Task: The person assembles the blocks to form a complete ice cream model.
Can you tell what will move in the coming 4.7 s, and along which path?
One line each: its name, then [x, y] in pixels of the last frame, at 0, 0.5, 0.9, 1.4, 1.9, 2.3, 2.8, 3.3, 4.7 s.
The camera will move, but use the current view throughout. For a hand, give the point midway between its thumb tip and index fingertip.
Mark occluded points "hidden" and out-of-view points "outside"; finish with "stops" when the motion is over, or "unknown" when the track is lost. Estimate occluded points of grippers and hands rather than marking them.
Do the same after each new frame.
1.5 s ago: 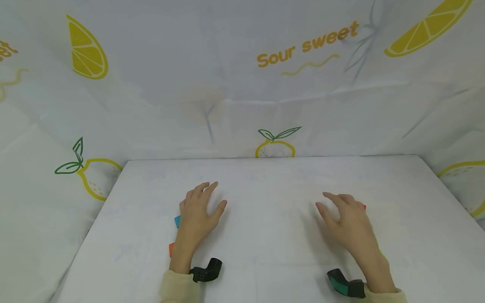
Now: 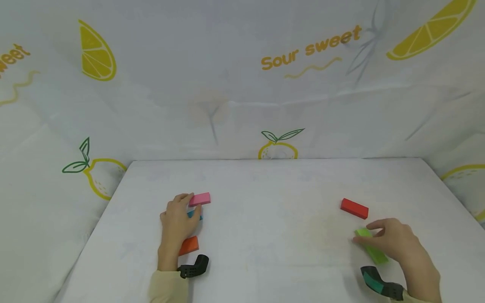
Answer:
pink block: [200, 199] [201, 199] [202, 199] [203, 199] [206, 200] [207, 199] [210, 197] [217, 198] [256, 213]
long green block: [372, 246] [372, 245] [369, 244] [367, 243] [359, 241] [348, 238] [329, 237] [312, 239] [289, 248]
left hand: [201, 201] [203, 200] [205, 199] [207, 200] [210, 200] [211, 199] [214, 198] [222, 198] [262, 215]
right hand: [369, 239] [374, 246] [370, 243] [370, 243] [361, 239] [350, 235] [331, 233] [315, 236] [290, 246]

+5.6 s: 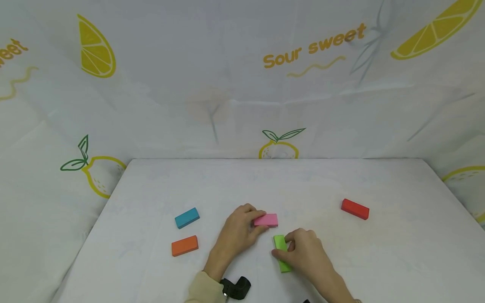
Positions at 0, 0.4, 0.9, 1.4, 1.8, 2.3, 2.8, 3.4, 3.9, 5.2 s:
pink block: [266, 221] [267, 222] [266, 223] [266, 223] [268, 225] [269, 227] stops
long green block: [282, 253] [282, 253] [281, 253] [277, 254] [276, 254] [274, 254] stops
left hand: [273, 222] [273, 224] [270, 223] [267, 225] [268, 227] [269, 230] stops
right hand: [284, 252] [283, 251] [283, 250] [280, 252] [279, 251] [277, 251] [275, 251] [274, 251] [275, 250] [323, 205]

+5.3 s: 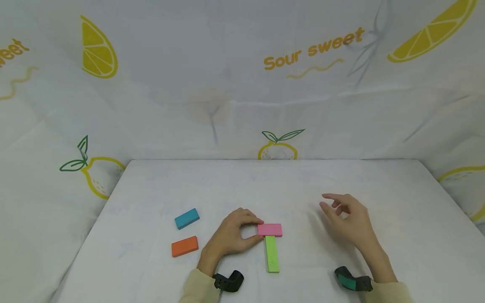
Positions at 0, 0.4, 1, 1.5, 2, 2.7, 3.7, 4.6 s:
red block: [354, 209] [354, 209] [354, 209] [353, 208] [353, 208] [353, 209] [348, 209] [329, 212]
right hand: [329, 204] [346, 203] [361, 206] [363, 209] [362, 212] [360, 212] [356, 213] [335, 215]

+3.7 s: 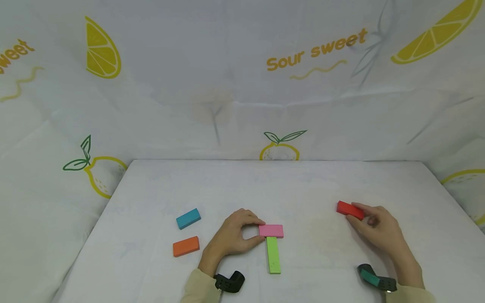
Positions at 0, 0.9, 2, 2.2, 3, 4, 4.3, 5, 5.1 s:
red block: [350, 210] [331, 214] [303, 219] [301, 219] [292, 221] [286, 220] [286, 220] [280, 220] [278, 220]
right hand: [358, 214] [337, 216] [310, 221] [308, 222] [300, 224] [303, 219] [303, 221] [297, 222] [296, 222]

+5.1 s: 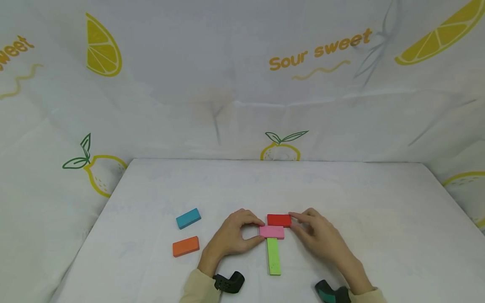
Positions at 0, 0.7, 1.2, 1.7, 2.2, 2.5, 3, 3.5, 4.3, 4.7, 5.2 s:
left hand: [270, 233] [270, 233] [268, 232] [268, 233] [267, 232] [267, 231] [267, 232] [267, 232] [264, 229] [261, 232] [235, 239]

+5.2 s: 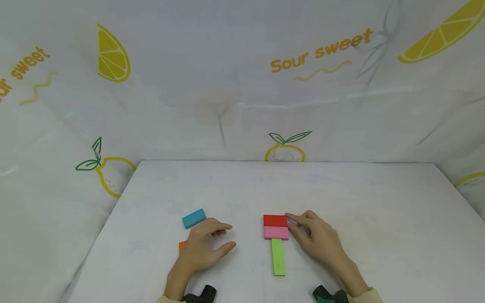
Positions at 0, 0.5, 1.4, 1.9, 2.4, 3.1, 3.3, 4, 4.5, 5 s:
orange block: [183, 246] [183, 246] [183, 246] [193, 246] [192, 244] [202, 241] [204, 239] [218, 227] [230, 218] [241, 208]
left hand: [239, 238] [203, 235] [200, 246] [200, 249] [201, 247] [211, 245] [212, 244] [224, 232] [235, 221] [247, 212]

